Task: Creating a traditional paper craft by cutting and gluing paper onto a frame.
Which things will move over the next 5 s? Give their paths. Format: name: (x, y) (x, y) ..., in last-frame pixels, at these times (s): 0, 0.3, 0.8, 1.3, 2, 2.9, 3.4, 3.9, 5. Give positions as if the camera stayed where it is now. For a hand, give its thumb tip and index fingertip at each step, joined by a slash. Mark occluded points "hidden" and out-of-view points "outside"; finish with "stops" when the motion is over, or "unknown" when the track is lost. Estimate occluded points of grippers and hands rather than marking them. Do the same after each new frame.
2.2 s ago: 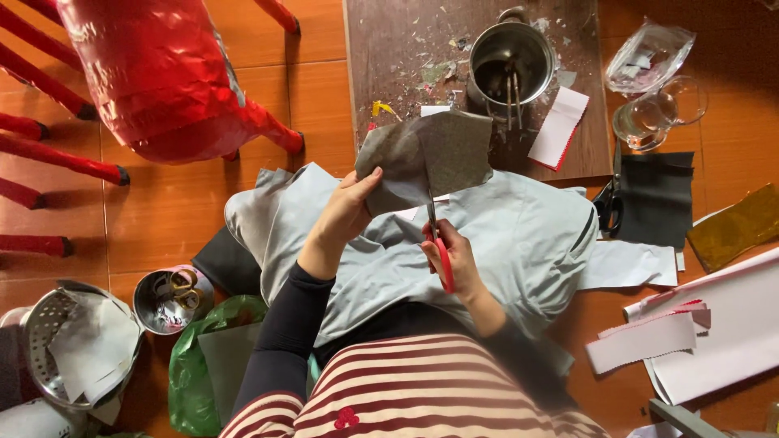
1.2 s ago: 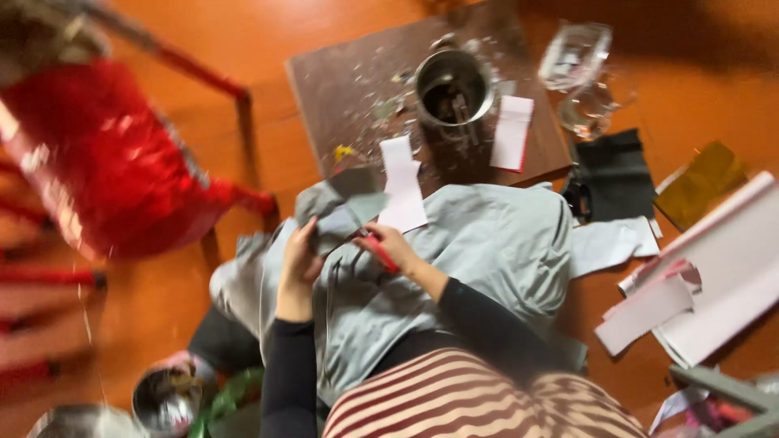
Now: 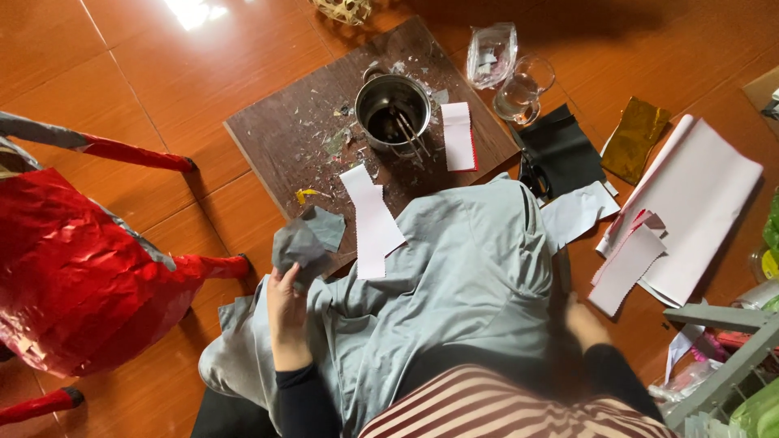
wooden glue sticks: (411, 136) (411, 136) (383, 102) (388, 104) hidden (292, 281) (270, 281) (272, 278) (263, 276)
left hand: (298, 265)/(298, 250) (306, 258)/(296, 237) (292, 253)/(303, 240) (300, 253)/(293, 239) (295, 251)/(294, 240) (290, 251)/(286, 245) (280, 252)/(277, 247) (280, 253)/(276, 240) (297, 256)/(262, 240)
right hand: (572, 288)/(582, 291) (510, 171)/(514, 163) (416, 121)/(421, 116) (427, 106)/(431, 102) (411, 120)/(413, 122) (386, 274)/(372, 256) (378, 275)/(360, 257) (380, 276)/(360, 259) (372, 273)/(351, 258)

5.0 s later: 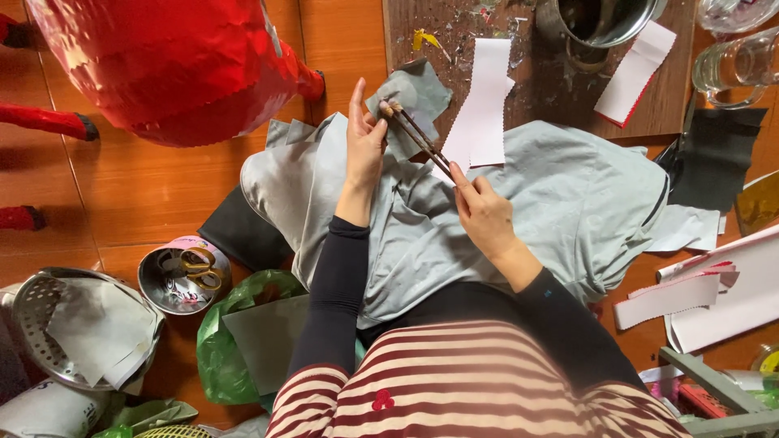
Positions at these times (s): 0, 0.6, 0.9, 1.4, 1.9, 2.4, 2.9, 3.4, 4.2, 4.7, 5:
large grey paper piece: (400, 113) (407, 113) (409, 116) (410, 113) (394, 115) (398, 119) (381, 110) (370, 107) (387, 113) (369, 106) (371, 106)
wooden glue sticks: (421, 140) (457, 121) (444, 121) (452, 107) (428, 144) (429, 126) (417, 158) (424, 153) (403, 115) (408, 175) (407, 174)
left hand: (388, 121)/(361, 81) (393, 131)/(362, 74) (395, 128)/(363, 74) (391, 125)/(366, 75) (359, 105)/(376, 93) (378, 110)/(389, 98) (352, 101)/(374, 92) (338, 104)/(363, 86) (353, 108)/(374, 91) (342, 106)/(366, 93) (339, 106)/(363, 88)
right hand: (458, 189)/(452, 162) (475, 172)/(473, 144) (468, 173)/(464, 149) (472, 167)/(470, 138) (462, 192)/(457, 166) (462, 181)/(459, 151) (451, 209)/(444, 184) (465, 196)/(459, 172) (447, 161)/(444, 131) (452, 212)/(445, 188) (455, 207)/(447, 185)

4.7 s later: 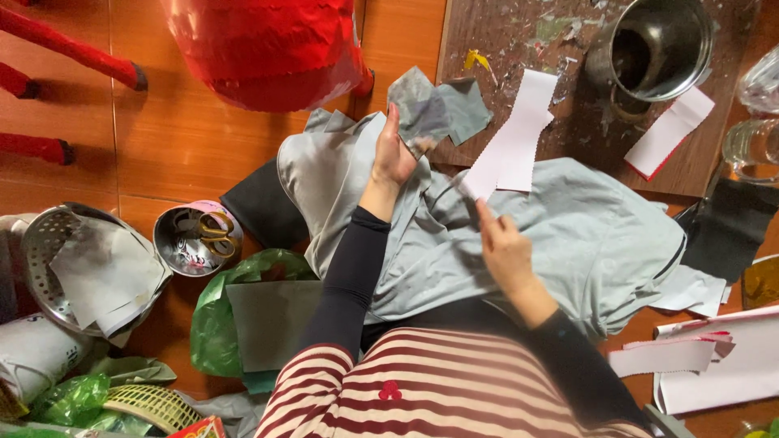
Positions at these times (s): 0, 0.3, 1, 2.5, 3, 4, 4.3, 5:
large grey paper piece: (417, 109) (418, 111) (420, 114) (415, 201) (416, 244) (619, 176) (637, 168) (533, 178)
wooden glue sticks: (453, 178) (452, 176) (659, 81) (601, 141) stops
red paper-covered bamboo horse frame: (268, 34) (268, 34) (268, 34) (268, 34) (268, 34) outside outside outside
left hand: (392, 105)/(418, 97) (389, 104)/(415, 92) (384, 108)/(417, 98) (400, 173)/(427, 184) (414, 216)/(446, 226) (313, 86)/(276, 61) (339, 85)/(324, 78) (456, 125)/(431, 110)
right hand: (478, 225)/(476, 200) (482, 221)/(479, 198) (644, 144)/(653, 130) (445, 191)/(422, 175) (439, 227)/(427, 225) (630, 166)/(645, 161) (652, 147)/(673, 143) (552, 184)/(558, 162)

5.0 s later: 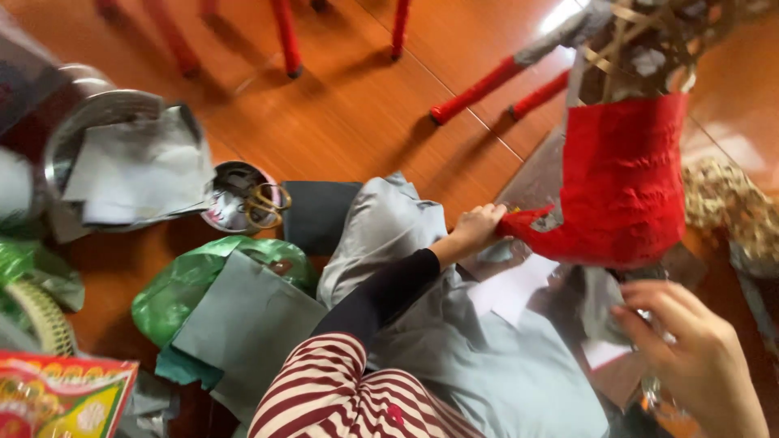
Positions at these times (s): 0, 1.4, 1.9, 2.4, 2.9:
large grey paper piece: (605, 304) (582, 87) (581, 95) (578, 78) (583, 95)
red paper-covered bamboo horse frame: (623, 170) (600, 201) (593, 202) (587, 217) (611, 199)
left hand: (512, 239)/(501, 217) (537, 87)/(567, 80) (547, 68)/(588, 72) (540, 69)/(584, 73) (542, 66)/(576, 63)
right hand: (619, 316)/(631, 304) (617, 79)/(629, 86) (610, 80)/(634, 58) (574, 120)/(567, 99) (631, 109)/(633, 62)

